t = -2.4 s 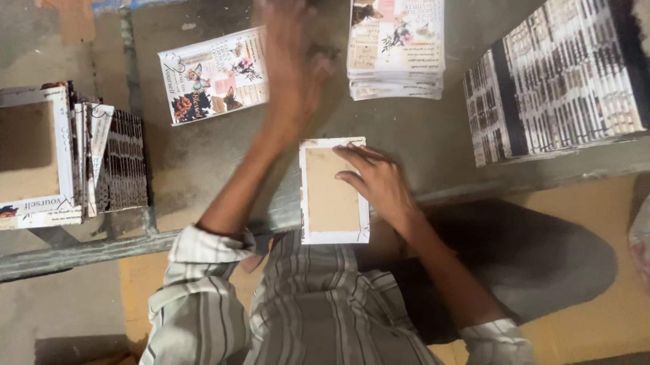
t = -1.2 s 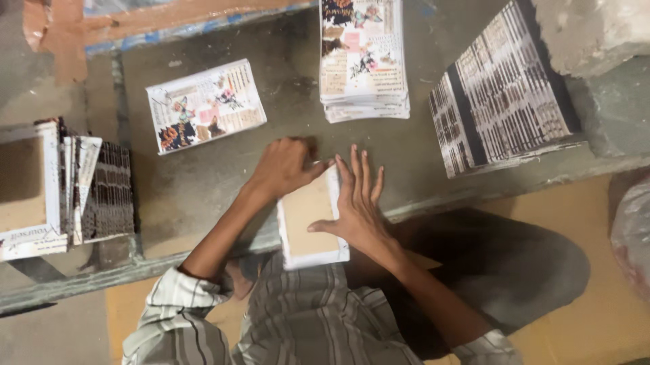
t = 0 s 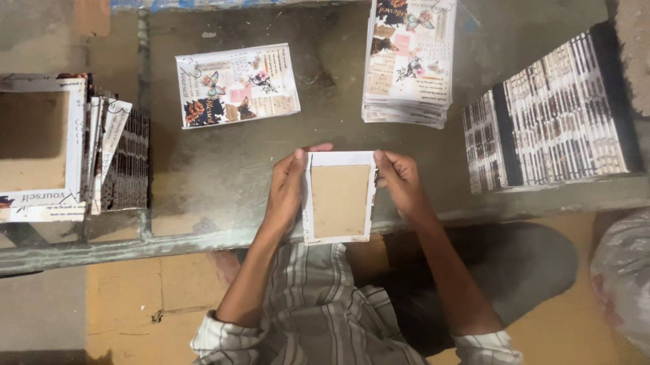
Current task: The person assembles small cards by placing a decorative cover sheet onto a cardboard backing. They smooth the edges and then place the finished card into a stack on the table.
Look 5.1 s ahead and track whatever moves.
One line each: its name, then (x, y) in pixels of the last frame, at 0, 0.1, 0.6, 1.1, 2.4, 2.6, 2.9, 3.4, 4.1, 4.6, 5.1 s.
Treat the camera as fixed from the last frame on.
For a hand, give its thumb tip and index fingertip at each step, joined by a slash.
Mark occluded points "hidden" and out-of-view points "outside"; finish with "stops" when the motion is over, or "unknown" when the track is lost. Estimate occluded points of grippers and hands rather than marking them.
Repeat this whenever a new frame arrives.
butterfly-print card with clean cardboard backing: (339, 198) (338, 197) (340, 198) (328, 209) (320, 212) (324, 222) (323, 213) (324, 211) outside (26, 155) (43, 151)
left hand: (299, 156)/(324, 164) (300, 156)/(322, 165) (314, 163)/(320, 162) (291, 173)/(303, 164) (339, 126)/(332, 97) (355, 167)/(360, 139) (362, 139)/(379, 117) (337, 139)/(334, 130) outside (89, 182)/(51, 177) (282, 118)/(282, 110)
right hand: (378, 156)/(363, 166) (378, 154)/(363, 164) (369, 160)/(359, 163) (352, 175)/(347, 164) (333, 205)/(342, 173) (331, 216)/(359, 170) (328, 213)/(384, 155) (324, 234)/(367, 159) (340, 193)/(381, 144) (339, 192)/(364, 145) (340, 188)/(349, 156)

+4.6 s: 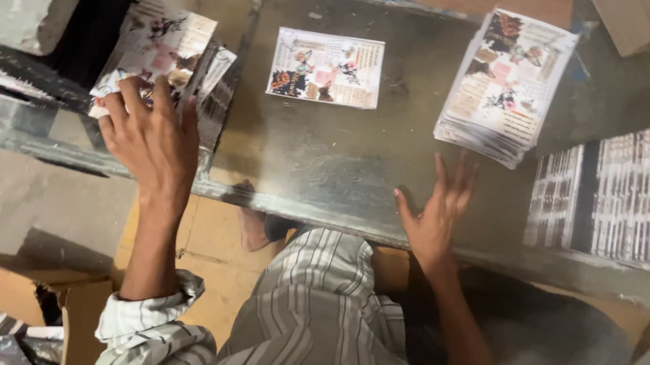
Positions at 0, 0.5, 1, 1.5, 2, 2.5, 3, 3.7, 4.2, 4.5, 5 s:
butterfly-print card with clean cardboard backing: (155, 59) (170, 58) stops
butterfly-print card with stained cardboard backing: (326, 68) (326, 60) (389, 83) (436, 149) (439, 146) (356, 133) (285, 147) (367, 222) (378, 196) (385, 191) (384, 188)
thin bunch of butterfly-print cover sheets: hidden hidden hidden hidden (457, 185) (421, 158) (344, 76) (353, 53) stops
left hand: (193, 100)/(167, 84) (366, 104)/(368, 96) (394, 104)/(398, 98) (449, 194)/(455, 186) (423, 173)/(425, 169) (325, 148)/(331, 141) (175, 170)/(186, 143) (344, 201)/(375, 181) (357, 159)/(377, 152) (365, 163)/(380, 149) (363, 170)/(378, 160)
right hand: (395, 191)/(440, 153) (398, 187)/(419, 160) (395, 199)/(430, 154) (461, 202)/(476, 180) (469, 193)/(466, 186) (484, 194)/(476, 187) (405, 115)/(389, 101) (405, 219)/(403, 207) (418, 179)/(420, 165) (427, 177)/(419, 161) (402, 180)/(406, 156)

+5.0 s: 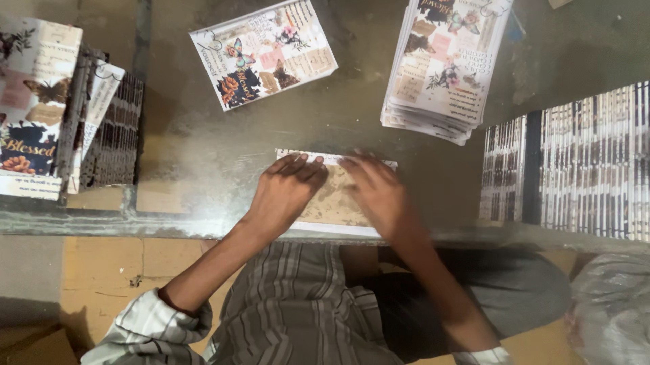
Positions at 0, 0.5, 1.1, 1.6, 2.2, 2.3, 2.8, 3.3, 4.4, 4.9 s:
butterfly-print card with stained cardboard backing: (334, 195) (336, 197) (333, 199) (323, 205) (364, 179) (368, 179) (378, 173) (377, 170) (388, 176) (388, 174)
left hand: (308, 187)/(320, 172) (312, 184)/(323, 171) (308, 199)/(277, 152) (307, 169)/(289, 169) (321, 206)/(314, 174) (331, 215)/(332, 191) (349, 221)/(346, 191) (360, 224)/(353, 186) (355, 217)/(349, 190) (359, 218)/(353, 190)
right hand: (349, 188)/(348, 162) (347, 205)/(376, 165) (350, 209)/(394, 166) (335, 218)/(383, 158) (361, 206)/(359, 183) (360, 205)/(361, 181) (368, 202)/(370, 179) (369, 201)/(372, 181) (376, 204)/(379, 184) (376, 204)/(379, 185)

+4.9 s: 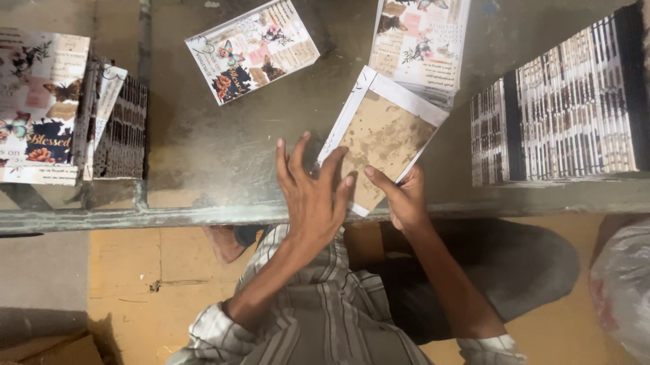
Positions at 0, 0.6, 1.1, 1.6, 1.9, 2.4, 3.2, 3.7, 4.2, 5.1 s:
left hand: (354, 183)/(346, 157) (355, 185)/(347, 157) (355, 184)/(346, 157) (353, 184)/(347, 158) (355, 184)/(349, 160) (358, 185)/(351, 159) (360, 192)/(353, 155) (367, 196)/(357, 156) (358, 195)/(356, 163) (335, 185)/(342, 174)

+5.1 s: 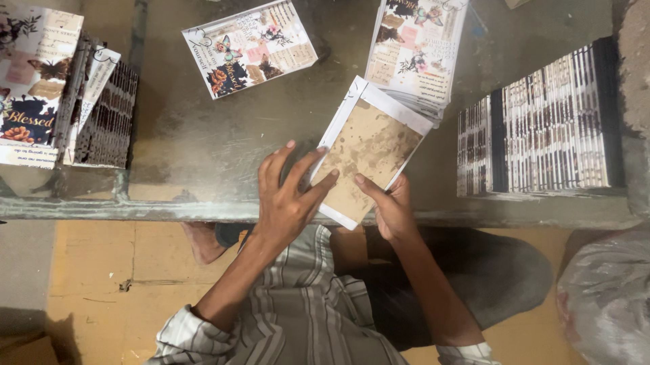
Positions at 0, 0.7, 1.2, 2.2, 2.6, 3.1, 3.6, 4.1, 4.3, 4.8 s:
butterfly-print card with stained cardboard backing: (367, 153) (368, 151) (381, 140) (368, 149) (368, 149) (371, 147) stops
left hand: (325, 187)/(333, 177) (327, 194)/(325, 185) (309, 193)/(308, 193) (336, 165)/(311, 110) (334, 165)/(316, 114) (342, 165)/(325, 116) (343, 171)/(332, 123) (344, 175)/(335, 128) (340, 164)/(335, 128) (328, 160)/(316, 118)
right hand: (359, 179)/(362, 161) (364, 176)/(365, 160) (376, 166)/(379, 152) (360, 179)/(363, 160) (361, 180)/(363, 160) (363, 178)/(365, 158) (366, 177)/(367, 156) (366, 178)/(368, 158) (366, 179)/(367, 158) (370, 176)/(374, 156)

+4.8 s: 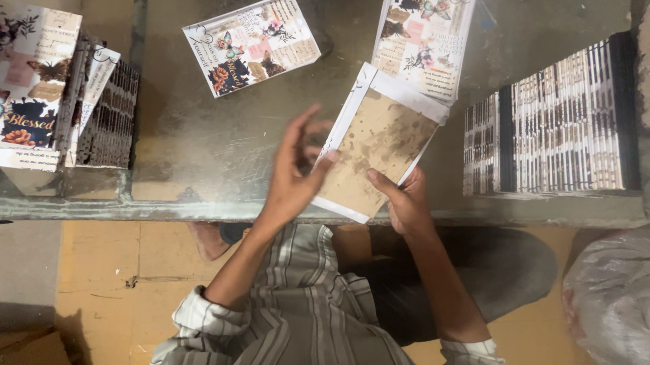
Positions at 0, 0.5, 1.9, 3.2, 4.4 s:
butterfly-print card with stained cardboard backing: (377, 143) (343, 188) (326, 169) (326, 169) (334, 192)
left hand: (330, 159)/(317, 117) (182, 193)/(168, 167) (300, 156)/(316, 132) (310, 144)/(293, 126) (315, 136)/(322, 143)
right hand: (373, 175)/(377, 154) (357, 212)/(356, 197) (351, 161)/(346, 142) (319, 209)/(364, 139) (370, 152)/(362, 153)

